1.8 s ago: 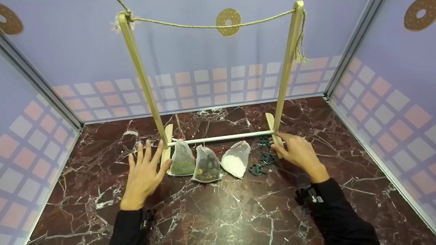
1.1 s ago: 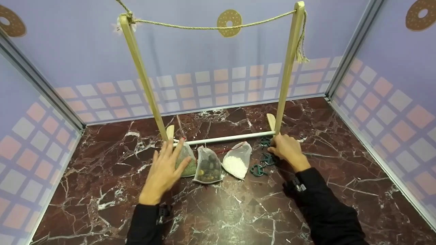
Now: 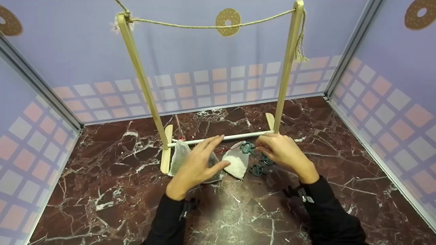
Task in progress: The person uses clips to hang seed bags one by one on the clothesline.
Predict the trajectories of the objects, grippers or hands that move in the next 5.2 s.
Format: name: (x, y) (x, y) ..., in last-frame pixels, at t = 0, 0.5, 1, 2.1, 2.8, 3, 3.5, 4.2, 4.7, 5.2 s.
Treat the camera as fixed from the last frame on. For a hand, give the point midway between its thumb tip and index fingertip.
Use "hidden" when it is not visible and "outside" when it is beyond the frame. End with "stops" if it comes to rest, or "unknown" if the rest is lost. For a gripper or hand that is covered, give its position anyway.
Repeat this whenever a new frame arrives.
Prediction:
dark green plastic clip: (247, 148) (238, 159) (239, 162) (240, 157) (239, 156) (240, 153) (251, 142) (260, 136) stops
left hand: (224, 148) (238, 155) (237, 160) (236, 157) (236, 156) (236, 155) (231, 148) (230, 144) (232, 144) (234, 149)
right hand: (253, 146) (245, 154) (245, 156) (244, 157) (243, 154) (243, 151) (255, 140) (264, 134) stops

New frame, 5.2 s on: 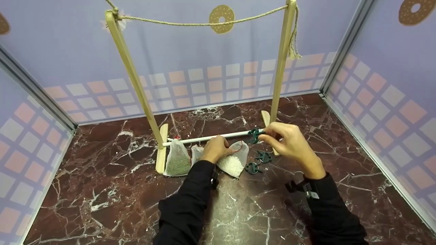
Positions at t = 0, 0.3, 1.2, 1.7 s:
dark green plastic clip: (254, 135) (254, 136) (257, 134) (261, 122)
mesh bag of white seeds: (233, 161) (234, 161) (235, 162) (237, 146)
left hand: (229, 148) (229, 148) (231, 148) (238, 134)
right hand: (259, 135) (259, 136) (261, 134) (267, 121)

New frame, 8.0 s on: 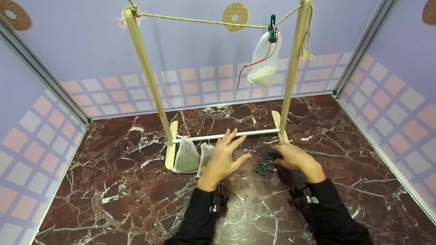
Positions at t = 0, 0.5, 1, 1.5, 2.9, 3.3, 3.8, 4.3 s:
dark green plastic clip: (272, 158) (272, 158) (271, 158) (270, 157) (254, 159) (252, 158) (250, 155) (245, 151)
left hand: (245, 144) (252, 152) (252, 157) (248, 154) (245, 156) (245, 156) (242, 154) (236, 150)
right hand: (271, 152) (272, 156) (272, 159) (268, 156) (251, 156) (251, 155) (252, 153) (252, 149)

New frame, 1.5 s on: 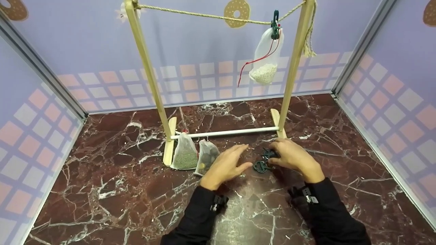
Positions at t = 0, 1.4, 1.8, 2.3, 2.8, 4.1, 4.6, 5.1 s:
dark green plastic clip: (269, 154) (253, 156) (251, 156) (249, 153) (244, 148) (208, 143) (200, 143) (200, 146)
left hand: (247, 152) (244, 154) (244, 154) (241, 151) (235, 147) (200, 143) (192, 144) (192, 145)
right hand: (267, 154) (250, 153) (250, 153) (251, 151) (251, 146) (217, 144) (206, 146) (209, 148)

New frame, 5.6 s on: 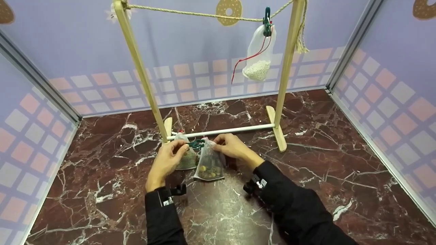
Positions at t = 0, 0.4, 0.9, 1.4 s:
mesh bag of large dark seeds: (210, 163) (213, 159) (214, 152) (215, 140)
right hand: (210, 144) (213, 140) (214, 136) (219, 126)

